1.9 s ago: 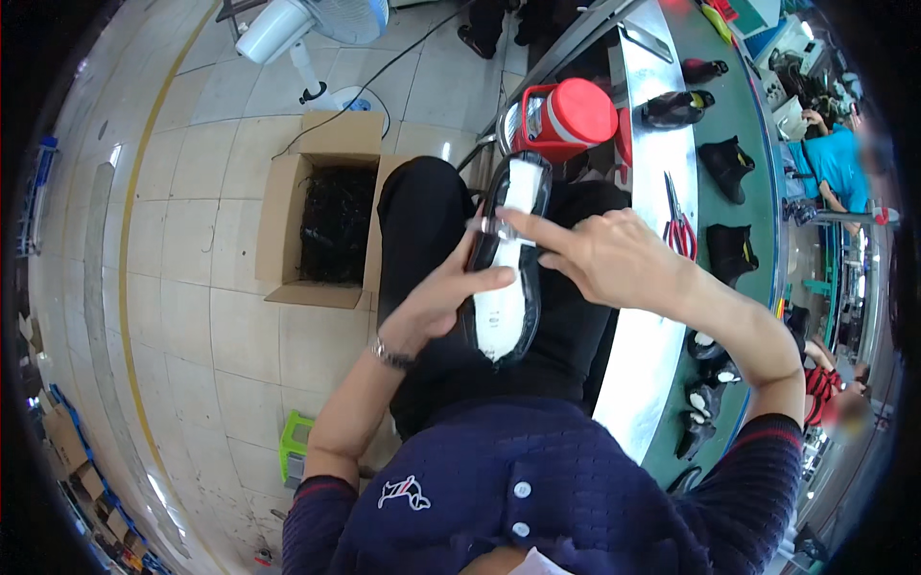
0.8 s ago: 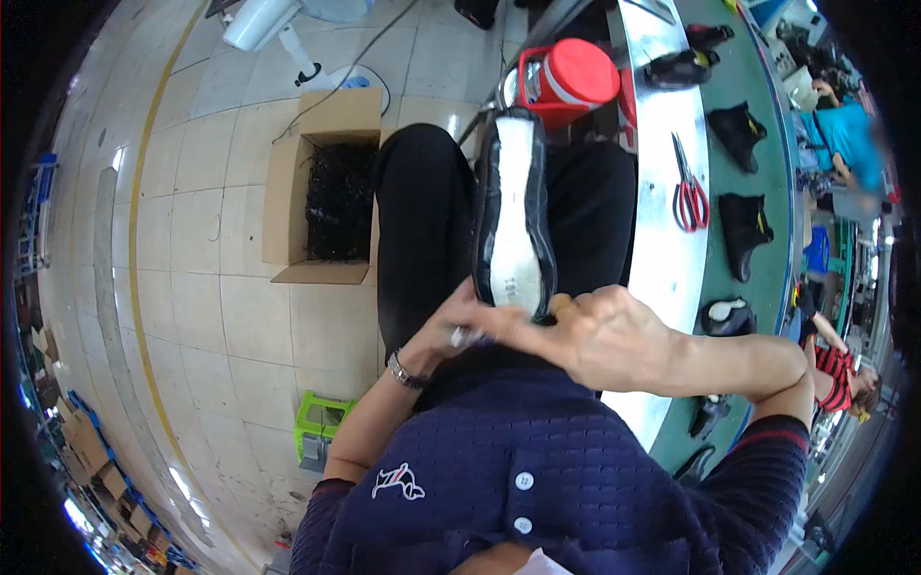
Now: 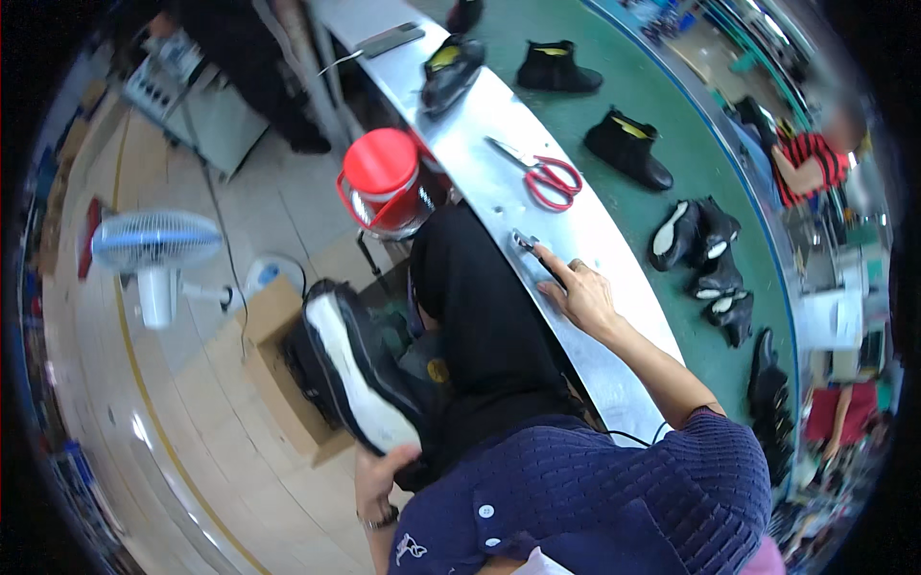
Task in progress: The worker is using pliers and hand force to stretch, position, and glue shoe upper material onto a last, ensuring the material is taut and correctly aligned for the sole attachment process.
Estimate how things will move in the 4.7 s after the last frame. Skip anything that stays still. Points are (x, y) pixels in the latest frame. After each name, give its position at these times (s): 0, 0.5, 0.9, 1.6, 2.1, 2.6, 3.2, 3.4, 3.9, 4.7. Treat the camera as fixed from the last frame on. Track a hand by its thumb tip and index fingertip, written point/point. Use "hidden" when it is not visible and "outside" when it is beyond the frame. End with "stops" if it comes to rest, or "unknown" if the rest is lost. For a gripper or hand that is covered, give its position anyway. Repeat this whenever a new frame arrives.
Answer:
black ankle boot with white insole: (367, 377) (655, 214) (684, 204) stops
black ankle boot with white insole: (627, 148) (627, 148) (625, 135) (623, 225) (413, 329) (373, 373) (395, 350) (398, 345) (405, 345) (407, 346)
green-handled lasting pliers: (544, 259) (575, 252) (575, 252) (575, 252) (572, 253) (571, 253) (402, 299) (402, 291) (373, 277) (345, 282)
thin black tie string: hidden hidden hidden hidden hidden (346, 342) (378, 314) stops
left hand: (417, 446)/(393, 412) (621, 360)/(596, 304) (515, 341)/(503, 325) (548, 326)/(533, 222) (450, 391)/(371, 313) (354, 349)/(355, 332) (351, 292)/(336, 271) (345, 291)/(335, 273) (349, 282)/(345, 270) (349, 295)/(340, 271)
right hand: (542, 291)/(542, 251) (662, 242)/(675, 215) (624, 140)/(640, 131) (691, 125)/(673, 137) (480, 235)/(475, 220) (574, 269)/(574, 253) (409, 305)/(400, 267) (421, 310)/(396, 267) (425, 279)/(373, 246) (394, 285)/(344, 250)

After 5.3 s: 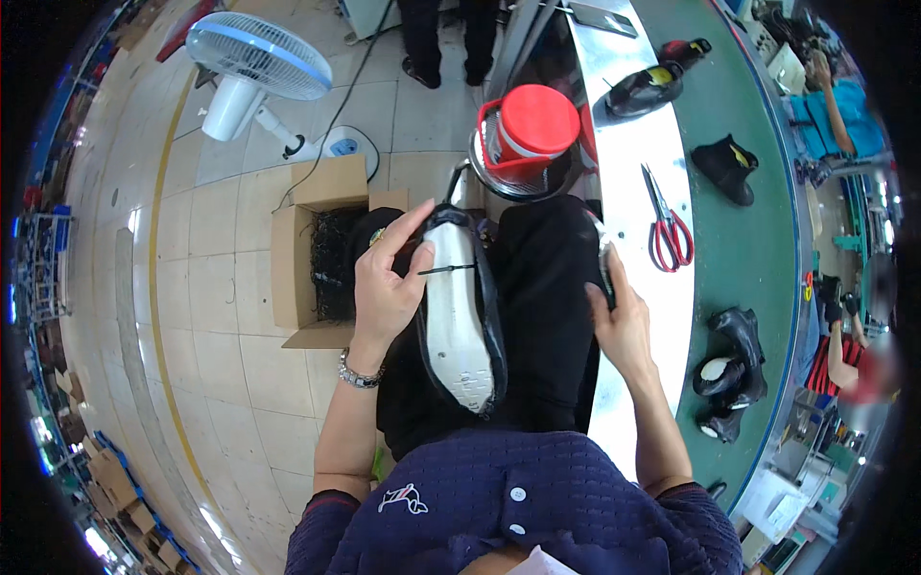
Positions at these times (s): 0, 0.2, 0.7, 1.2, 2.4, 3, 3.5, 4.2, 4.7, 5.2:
black ankle boot with white insole: (460, 312) (462, 310) (460, 310) (457, 306) (466, 302) (513, 196) (501, 220) (503, 222) (504, 214) (504, 209)
green-handled lasting pliers: (606, 259) (629, 293) (633, 306) (633, 306) (631, 291) (636, 285) (584, 233) (595, 210) (597, 197) (569, 192)
red-handled scissors: (665, 223) (665, 223) (661, 246) (520, 359) (661, 226) stops
left hand: (427, 245)/(430, 204) (411, 253)/(438, 212) (445, 297)/(410, 255) (438, 300)/(418, 274) (431, 279)/(411, 232) (530, 160)/(512, 156) (519, 254)/(521, 174) (515, 251)/(530, 196) (520, 245)/(526, 191) (523, 228)/(520, 193)
right hand: (591, 291)/(608, 241) (619, 316)/(635, 284) (661, 254)/(660, 248) (549, 367)/(509, 396) (620, 301)/(644, 281) (621, 294)/(633, 254) (572, 246)/(558, 198) (587, 221)/(591, 167) (593, 201)/(596, 159) (570, 210)/(569, 154)

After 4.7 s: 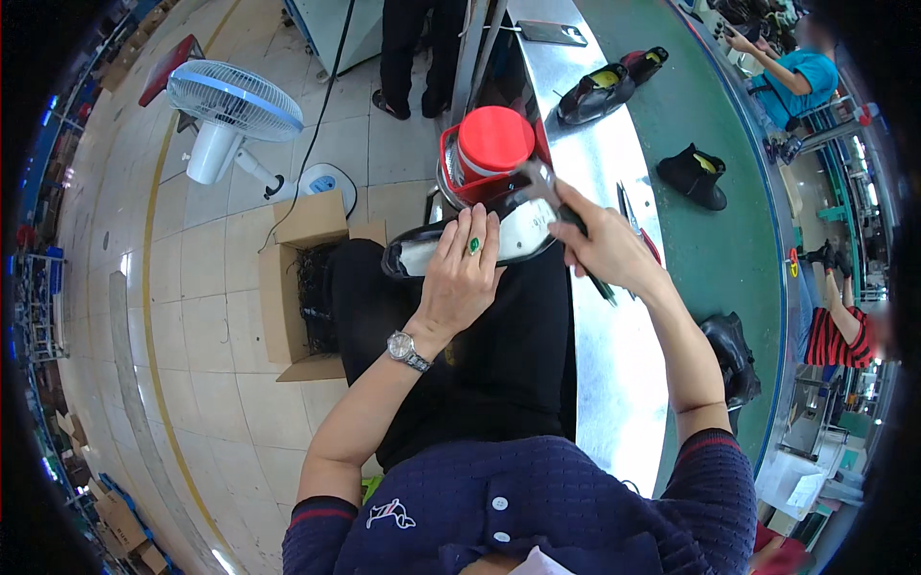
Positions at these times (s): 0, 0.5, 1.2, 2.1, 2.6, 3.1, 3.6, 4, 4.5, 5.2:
black ankle boot with white insole: (478, 240) (477, 235) (480, 227) (459, 253) (396, 322) (440, 320) (435, 320) (432, 323) (429, 326) (439, 314)
green-handled lasting pliers: (564, 216) (536, 214) (497, 226) (495, 230) (447, 336) (440, 354) (447, 347) (425, 267) (416, 307) (445, 372)
left hand: (496, 268)/(497, 216) (497, 252)/(491, 219) (460, 256)/(455, 215) (446, 286)/(422, 205) (366, 329)/(365, 320) (410, 360)/(400, 327) (414, 318)/(405, 272) (416, 320)/(408, 272) (423, 345)/(408, 276) (383, 330)/(411, 293)
right hand: (561, 219)/(562, 178) (539, 230)/(534, 176) (517, 243)/(502, 186) (509, 244)/(500, 192) (463, 357)/(443, 311) (484, 368)/(429, 333) (476, 359)/(418, 318) (435, 293)/(389, 253) (442, 326)/(402, 276) (497, 370)/(415, 377)

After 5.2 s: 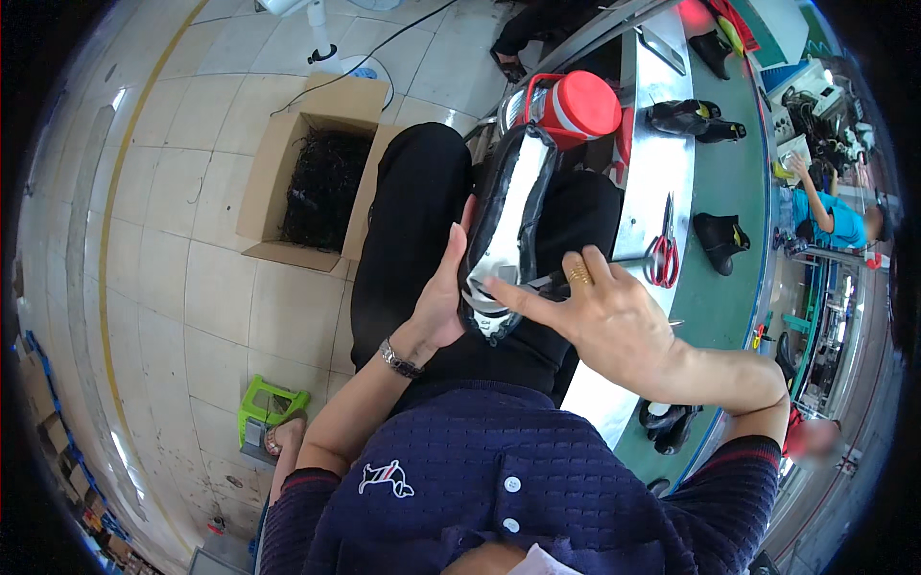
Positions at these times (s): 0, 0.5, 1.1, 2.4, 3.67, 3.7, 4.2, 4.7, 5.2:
black ankle boot with white insole: (509, 230) (504, 231) (501, 231) (477, 241) (460, 245) (461, 245) (456, 251) (464, 242) (501, 246)
green-handled lasting pliers: (532, 286) (506, 285) (501, 237) (462, 348) (581, 223) (579, 229) (552, 171) (633, 201) (639, 282)
left hand: (452, 222)/(481, 199) (492, 269)/(473, 200) (487, 277)/(471, 203) (483, 338)/(482, 298) (492, 287)/(481, 199) (496, 288)/(484, 199) (498, 276)/(483, 190) (524, 276)/(498, 177) (543, 314)/(555, 183)
right hand: (571, 303)/(495, 280) (541, 303)/(493, 246) (521, 263)/(486, 196) (517, 347)/(443, 335) (548, 252)/(538, 180) (547, 258)/(539, 188) (559, 203)/(552, 139) (602, 218)/(631, 169) (582, 319)/(616, 266)

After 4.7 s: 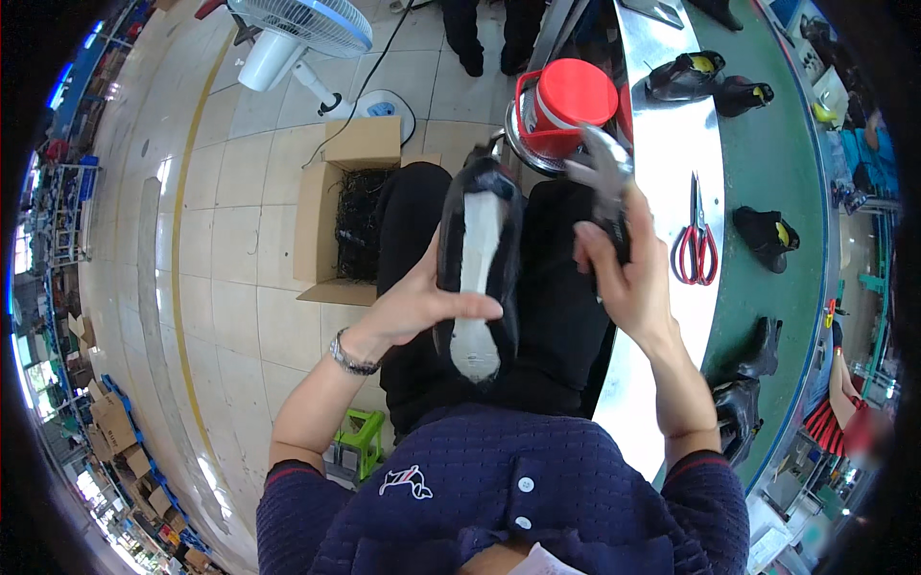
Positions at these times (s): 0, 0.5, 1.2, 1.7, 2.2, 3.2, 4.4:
black ankle boot with white insole: (479, 269) (510, 268) (759, 365) stops
black ankle boot with white insole: (766, 237) (766, 237) (766, 237) (789, 265) (569, 297) (462, 261) (487, 257)
green-handled lasting pliers: (610, 208) (664, 287) (664, 287) (664, 287) (649, 278) (601, 253) (512, 163)
thin black tie string: hidden hidden hidden hidden hidden (460, 212) (478, 212)
left hand: (498, 314)/(473, 209) (528, 347)/(519, 208) (611, 361)/(637, 253) (601, 352)/(634, 256) (534, 354)/(549, 226) (479, 222)/(466, 199) (457, 203)/(474, 171)
right hand: (585, 233)/(607, 168) (603, 337)/(631, 275) (782, 294)/(794, 295) (821, 277)/(816, 284) (622, 226)/(610, 225) (597, 281)/(586, 247) (546, 208)/(521, 141)

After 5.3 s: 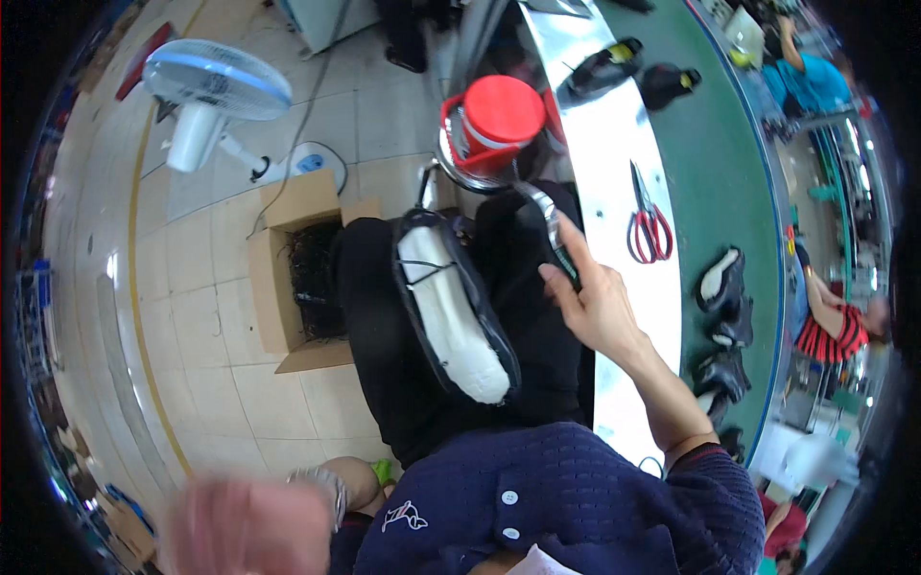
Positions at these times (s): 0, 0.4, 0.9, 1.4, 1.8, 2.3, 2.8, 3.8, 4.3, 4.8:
black ankle boot with white insole: (455, 309) (455, 309) (455, 309) (455, 309) (455, 309) (455, 309) (455, 309) (505, 227) stops
green-handled lasting pliers: (557, 241) (622, 290) (627, 285) (627, 285) (627, 285) (627, 285) (625, 280) (596, 217) (622, 191) (607, 198)
red-handled scissors: (646, 217) (646, 217) (648, 238) (459, 370) (549, 356) (637, 260) (661, 275) stops
right hand: (553, 274)/(563, 212) (632, 287)/(647, 267) (652, 255)/(642, 253) (514, 360)/(516, 379) (581, 354)/(589, 352) (652, 248)/(658, 229) (622, 282)/(637, 260) (588, 239)/(564, 193) (612, 213)/(610, 157) (599, 200)/(599, 152)

